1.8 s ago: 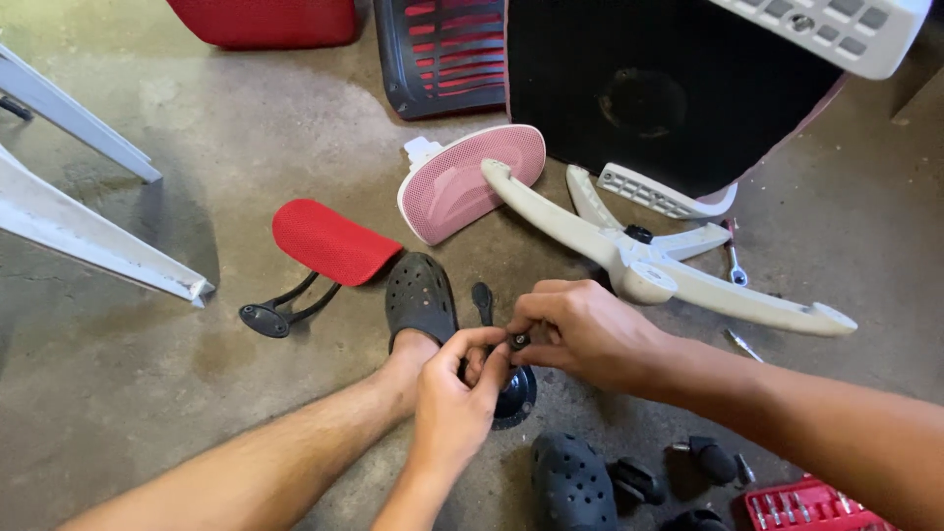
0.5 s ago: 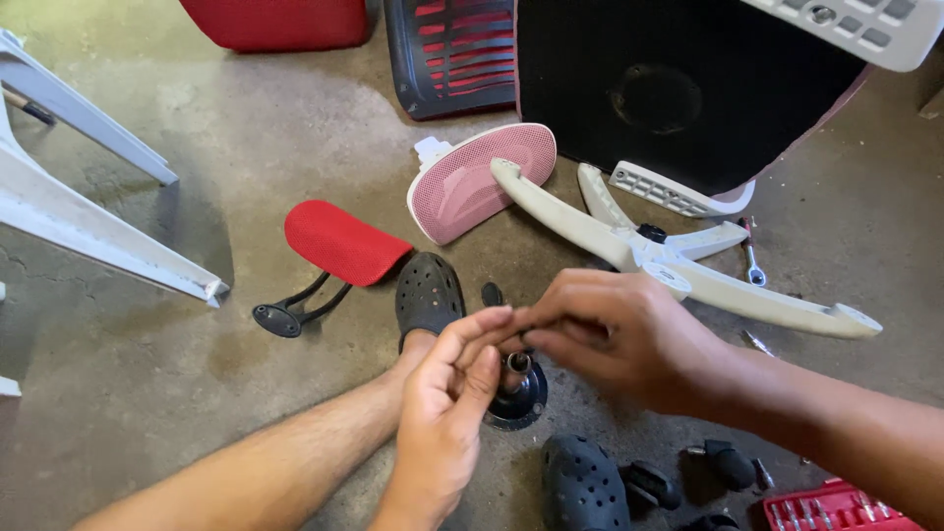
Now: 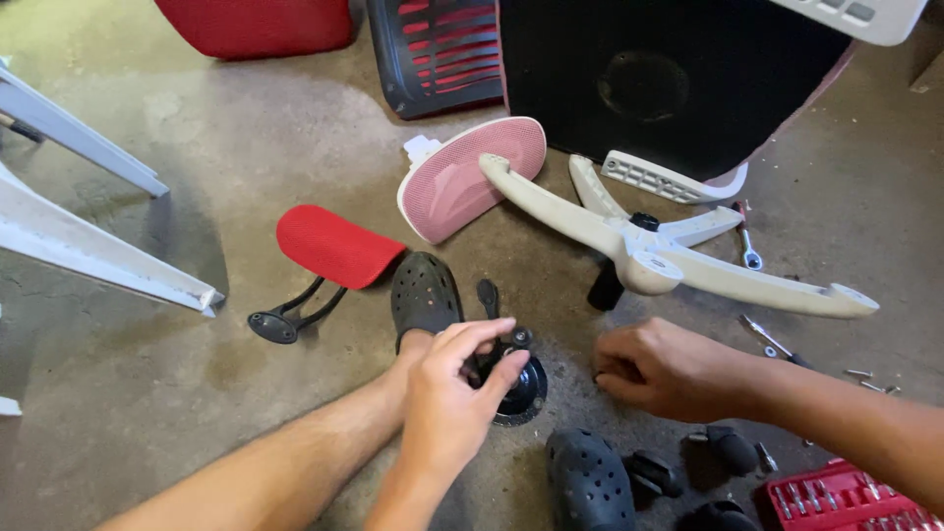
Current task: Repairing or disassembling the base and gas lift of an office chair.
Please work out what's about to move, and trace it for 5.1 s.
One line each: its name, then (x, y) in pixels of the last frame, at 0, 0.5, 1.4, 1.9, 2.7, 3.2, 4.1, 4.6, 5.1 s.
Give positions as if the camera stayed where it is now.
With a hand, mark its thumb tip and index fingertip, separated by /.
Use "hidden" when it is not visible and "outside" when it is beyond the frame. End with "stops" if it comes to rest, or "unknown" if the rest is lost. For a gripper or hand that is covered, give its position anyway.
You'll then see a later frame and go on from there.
silver metal washer: hidden hidden (527, 328) (485, 322) (500, 326) (479, 329) (521, 332) stops
black ring washer: (521, 338) (521, 338) (521, 338) (521, 338) (521, 338) (529, 333) (580, 302) (588, 320) (581, 337)
left hand: (513, 352)/(503, 325) (531, 355)/(518, 325) (537, 350)/(528, 319) (494, 337)/(493, 309) (498, 339)/(503, 317) (478, 336)/(485, 318) (530, 347)/(516, 321) (507, 323)/(515, 324) (513, 329)/(521, 325)
right hand: (596, 383)/(605, 378) (550, 336)/(555, 339) (565, 316)/(580, 320) (552, 322)/(545, 326) (539, 357)/(530, 313) (538, 352)/(527, 321) (574, 288)/(605, 313) (577, 304)/(603, 326) (567, 324)/(597, 344)

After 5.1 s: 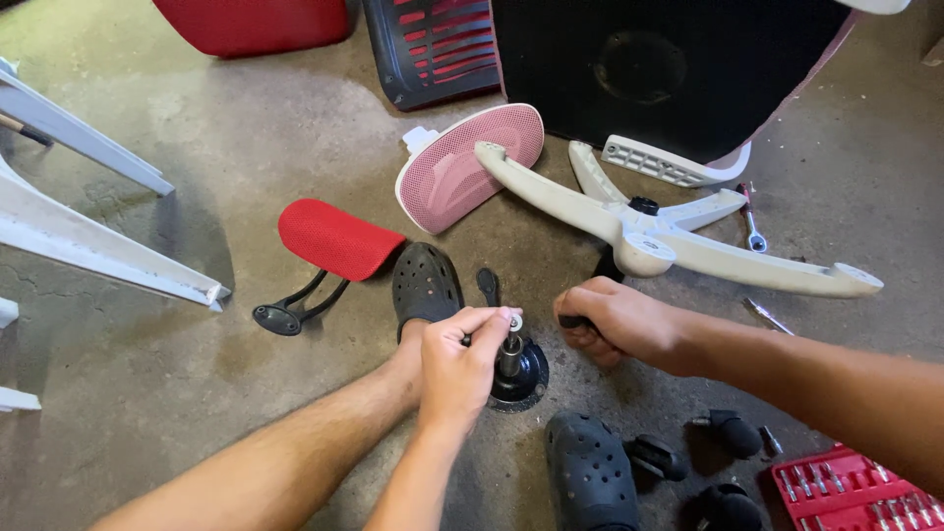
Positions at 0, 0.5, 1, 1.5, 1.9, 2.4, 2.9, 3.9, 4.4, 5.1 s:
silver metal washer: (513, 322) (513, 321) (513, 321) (513, 322) (516, 332) (516, 321) (463, 317) (513, 323) stops
black ring washer: (571, 320) (568, 325) (566, 330) (560, 320) (537, 313) (544, 309) (522, 322) hidden hidden hidden
left hand: (507, 316)/(516, 312) (504, 316)/(518, 312) (517, 333)/(512, 315) (519, 335)/(509, 309) (524, 348)/(512, 329) (526, 334)/(517, 311) (475, 331)/(464, 305) (521, 340)/(508, 306) (519, 339)/(506, 308) (515, 344)/(503, 319)
right hand: (561, 310)/(590, 328) (558, 314)/(588, 331) (560, 318)/(588, 340) (558, 312)/(580, 341) (537, 304)/(538, 316) (539, 297)/(548, 301) (519, 311)/(522, 316) (527, 348)/(518, 314) (524, 348)/(524, 324) (527, 330)/(524, 324)

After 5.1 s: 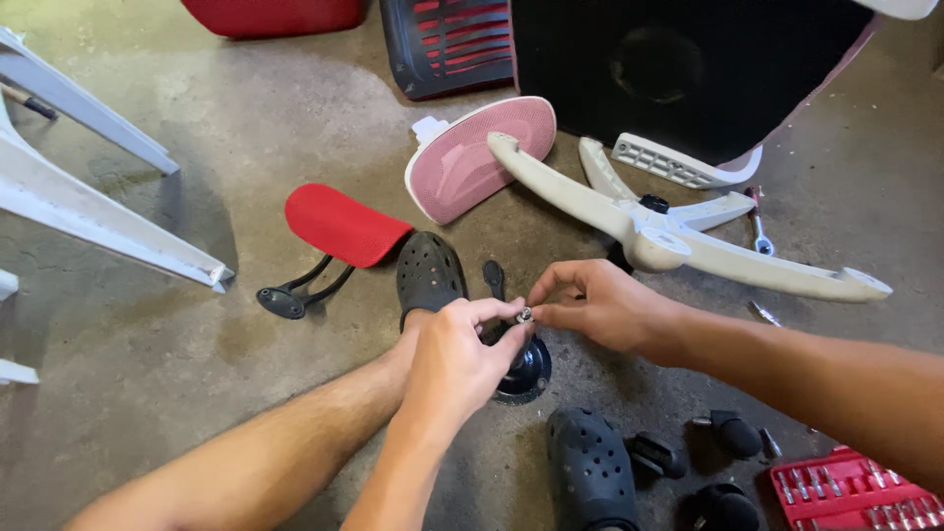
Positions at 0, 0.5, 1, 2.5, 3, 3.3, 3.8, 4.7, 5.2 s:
black ring washer: hidden hidden hidden (549, 292) (542, 303) (544, 302) (544, 295) (545, 284) (530, 317)
left hand: (526, 331)/(514, 307) (526, 337)/(507, 299) (482, 290)/(495, 262) (533, 329)/(524, 298) (527, 351)/(514, 328) (524, 349)/(511, 326) (525, 345)/(517, 322) (537, 317)/(522, 292) (497, 327)/(495, 307)
right hand: (537, 317)/(533, 313) (545, 307)/(543, 309) (522, 316)/(508, 281) (554, 290)/(541, 280) (541, 300)/(539, 287) (541, 301)/(538, 290) (545, 305)/(542, 291) (543, 282)/(554, 287) (532, 335)/(545, 314)

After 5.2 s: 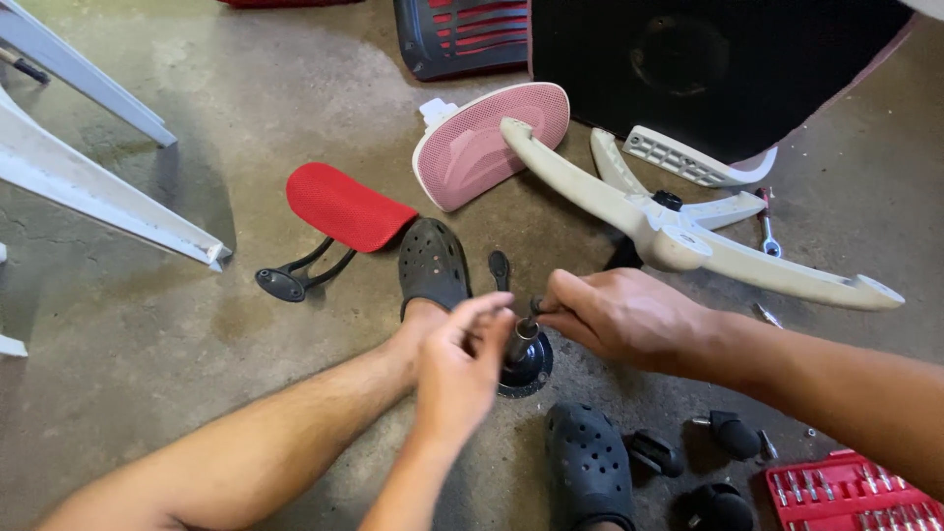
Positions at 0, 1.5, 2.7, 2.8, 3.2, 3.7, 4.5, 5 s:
small dark metal retaining clip: hidden hidden (587, 291) (582, 290) (582, 291) (576, 292) (576, 274) (849, 75)
left hand: (505, 314)/(504, 293) (541, 307)/(532, 277) (540, 320)/(531, 292) (540, 321)/(530, 292) (540, 320)/(529, 291) (540, 318)/(530, 288) stops
right hand: (542, 324)/(556, 303) (558, 323)/(555, 298) (593, 276)/(557, 277) (585, 269)/(555, 272) (583, 277)/(558, 267) (578, 286)/(567, 273) (587, 279)/(573, 267) (861, 71)/(856, 49)

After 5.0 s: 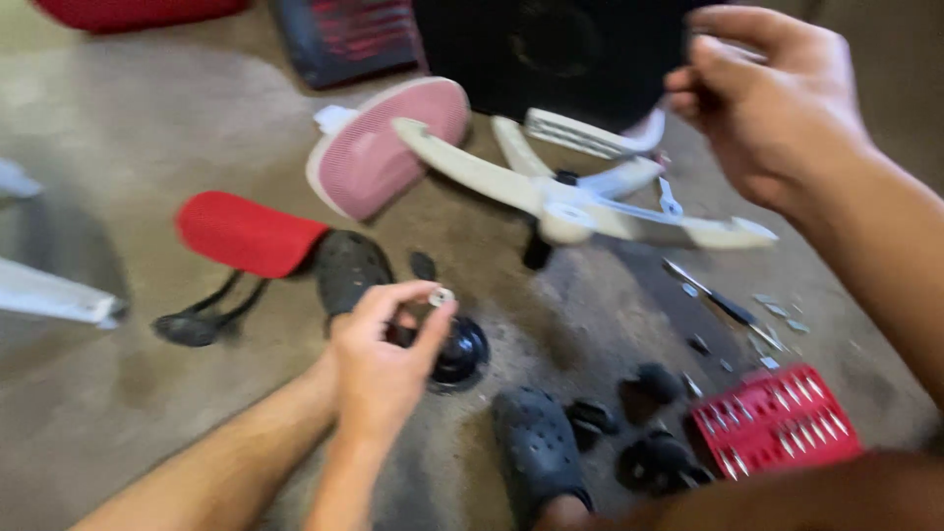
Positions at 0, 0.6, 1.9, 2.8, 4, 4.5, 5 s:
small dark metal retaining clip: (692, 40) (599, 116) (465, 284) (451, 299) stops
right hand: (700, 35)/(694, 14) (611, 114)/(601, 102) (478, 285)/(469, 279) (454, 297)/(451, 297) (460, 298)/(449, 294) (456, 303)/(459, 299) (456, 291)/(461, 292)

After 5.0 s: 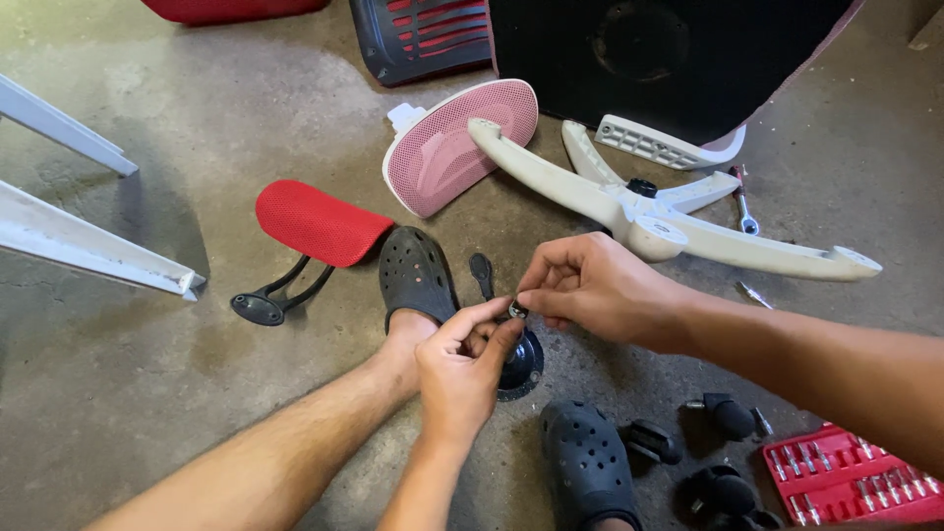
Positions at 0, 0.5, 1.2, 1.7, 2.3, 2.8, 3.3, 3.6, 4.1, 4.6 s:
small dark metal retaining clip: (518, 305) (518, 311) hidden hidden hidden hidden hidden hidden (535, 326) (528, 334)
left hand: (517, 327)/(505, 302) (518, 325)/(512, 306) (526, 338)/(506, 301) (693, 433)/(693, 402) (641, 400)/(638, 383) (620, 373)/(608, 330) (532, 338)/(522, 316) (533, 344)/(524, 319) stops
right hand: (524, 300)/(527, 301) (518, 307)/(525, 308) (680, 251)/(666, 244) (794, 361)/(785, 369) (756, 308)/(757, 307) (610, 358)/(610, 373) (578, 279)/(553, 290) (559, 286)/(546, 293) (533, 318)/(535, 308) (522, 331)/(538, 322)

